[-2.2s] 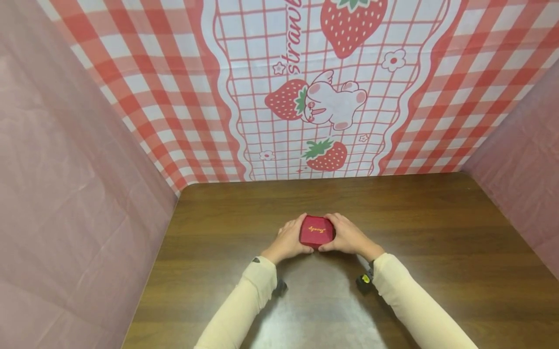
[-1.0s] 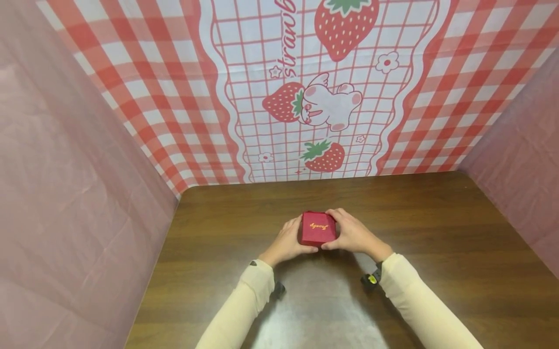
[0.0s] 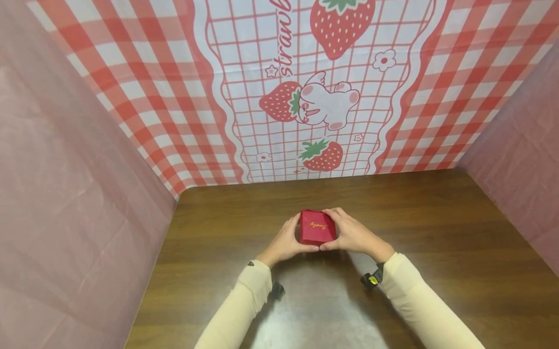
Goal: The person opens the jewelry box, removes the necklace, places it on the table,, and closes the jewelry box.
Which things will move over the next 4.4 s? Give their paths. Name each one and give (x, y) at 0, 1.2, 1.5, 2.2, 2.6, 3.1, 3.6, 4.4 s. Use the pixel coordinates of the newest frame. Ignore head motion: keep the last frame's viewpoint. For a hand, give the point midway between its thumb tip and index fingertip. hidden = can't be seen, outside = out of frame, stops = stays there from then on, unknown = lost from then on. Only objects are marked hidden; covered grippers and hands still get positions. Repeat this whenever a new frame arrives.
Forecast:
red jewelry box lid with gold lettering: (318, 226) (316, 225) (316, 224) (318, 222) (323, 213) (323, 215) (324, 216) (333, 213)
red jewelry box base with black insert: hidden (310, 242) (310, 242) (311, 238) (312, 233) (310, 231) (309, 229) (309, 226)
right hand: (325, 228) (323, 228) (323, 228) (325, 224) (331, 216) (330, 218) (332, 218) (341, 215)

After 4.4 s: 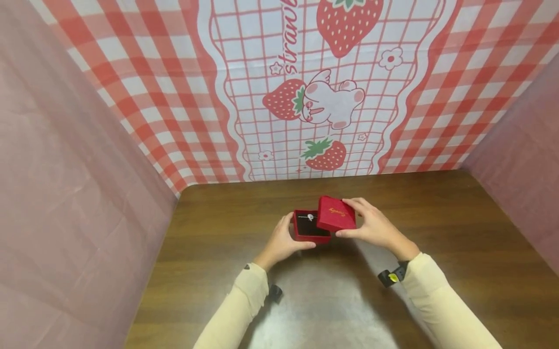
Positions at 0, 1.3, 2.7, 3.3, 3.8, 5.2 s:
red jewelry box lid with gold lettering: (336, 213) (379, 216) (395, 236) (392, 237) (398, 237) (398, 237)
right hand: (344, 216) (389, 220) (403, 239) (401, 241) (401, 231) (364, 218)

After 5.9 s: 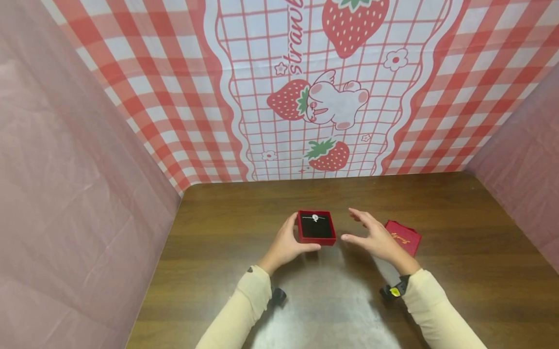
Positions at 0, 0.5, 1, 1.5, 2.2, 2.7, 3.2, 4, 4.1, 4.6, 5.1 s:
red jewelry box base with black insert: (316, 228) (319, 229) (321, 231) (321, 232) (321, 232) (320, 236) (319, 238) (317, 244) stops
silver pendant necklace: (315, 218) (318, 220) (320, 222) (321, 223) (321, 224) (319, 227) (319, 229) (316, 235) stops
left hand: (314, 227) (317, 228) (320, 230) (319, 232) (317, 229) (317, 233) (316, 236) (315, 244) stops
right hand: (350, 223) (342, 227) (337, 230) (336, 231) (336, 232) (334, 234) (333, 237) (330, 242) stops

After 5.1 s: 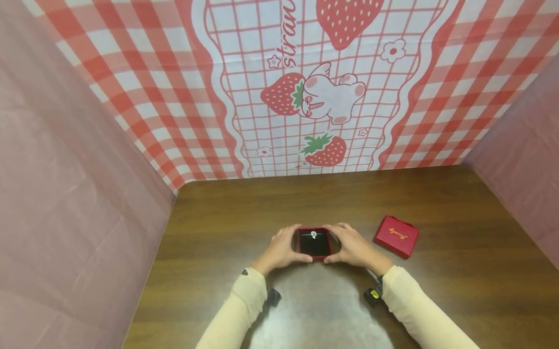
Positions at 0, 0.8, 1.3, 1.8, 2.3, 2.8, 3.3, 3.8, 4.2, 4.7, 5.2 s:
right hand: (328, 242) (328, 242) (328, 241) (327, 237) (326, 229) (323, 233) (321, 236) stops

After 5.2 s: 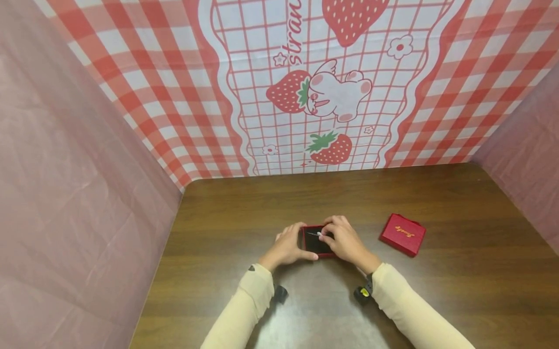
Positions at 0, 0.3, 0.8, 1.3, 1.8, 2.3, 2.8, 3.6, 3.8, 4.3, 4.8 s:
silver pendant necklace: (319, 235) (315, 233) (316, 233) (318, 233) (319, 231) (318, 231) (318, 230) (320, 232) (320, 230) (322, 221) (322, 220)
right hand: (325, 237) (323, 236) (322, 235) (324, 236) (325, 234) (323, 234) (323, 234) (324, 235) (325, 233) (326, 226) (326, 225)

